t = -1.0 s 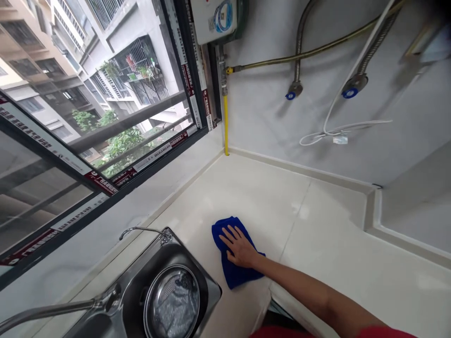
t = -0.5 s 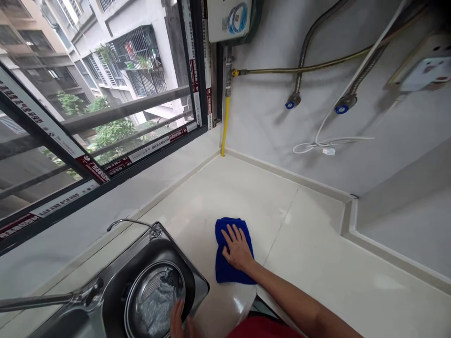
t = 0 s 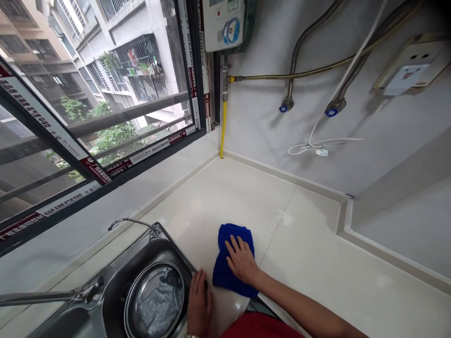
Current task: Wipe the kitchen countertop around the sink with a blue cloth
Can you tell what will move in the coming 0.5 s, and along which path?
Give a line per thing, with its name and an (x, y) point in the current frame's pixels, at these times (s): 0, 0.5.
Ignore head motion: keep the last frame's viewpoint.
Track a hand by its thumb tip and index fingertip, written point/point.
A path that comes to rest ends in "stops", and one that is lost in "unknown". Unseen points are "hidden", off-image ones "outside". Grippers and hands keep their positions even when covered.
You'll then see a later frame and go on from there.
blue cleaning cloth: (235, 259) (259, 272)
left hand: (205, 290)/(204, 273) (194, 320)/(192, 299)
right hand: (228, 258)/(225, 242) (251, 274)/(238, 257)

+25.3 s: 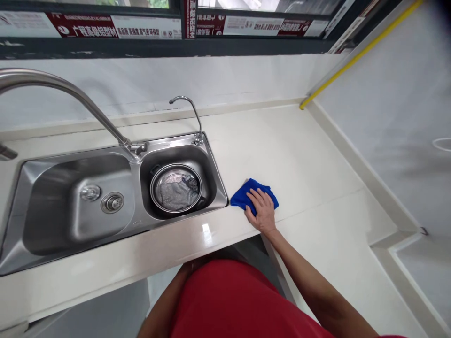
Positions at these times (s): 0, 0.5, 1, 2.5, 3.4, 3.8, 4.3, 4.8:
blue cleaning cloth: (254, 195) (254, 198) (254, 200) (266, 209) (222, 127) (218, 127) (230, 165) (256, 217)
right hand: (248, 207)/(247, 194) (249, 207)/(248, 195) (248, 208)/(247, 195) (255, 208)/(257, 192) (214, 132)/(214, 123) (209, 132)/(205, 124) (218, 169)/(212, 161) (244, 212)/(240, 200)

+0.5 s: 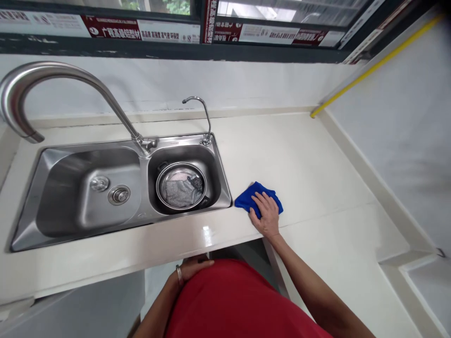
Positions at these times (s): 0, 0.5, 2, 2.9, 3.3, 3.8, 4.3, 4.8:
blue cleaning cloth: (259, 200) (258, 201) (270, 212) (231, 135) (226, 135) (233, 167) (258, 215) (198, 229)
right hand: (252, 209)/(252, 197) (252, 210)/(252, 197) (259, 211)/(261, 195) (223, 133)/(223, 125) (218, 133)/(215, 125) (224, 169)/(219, 161) (247, 214)/(244, 201) (186, 242)/(182, 222)

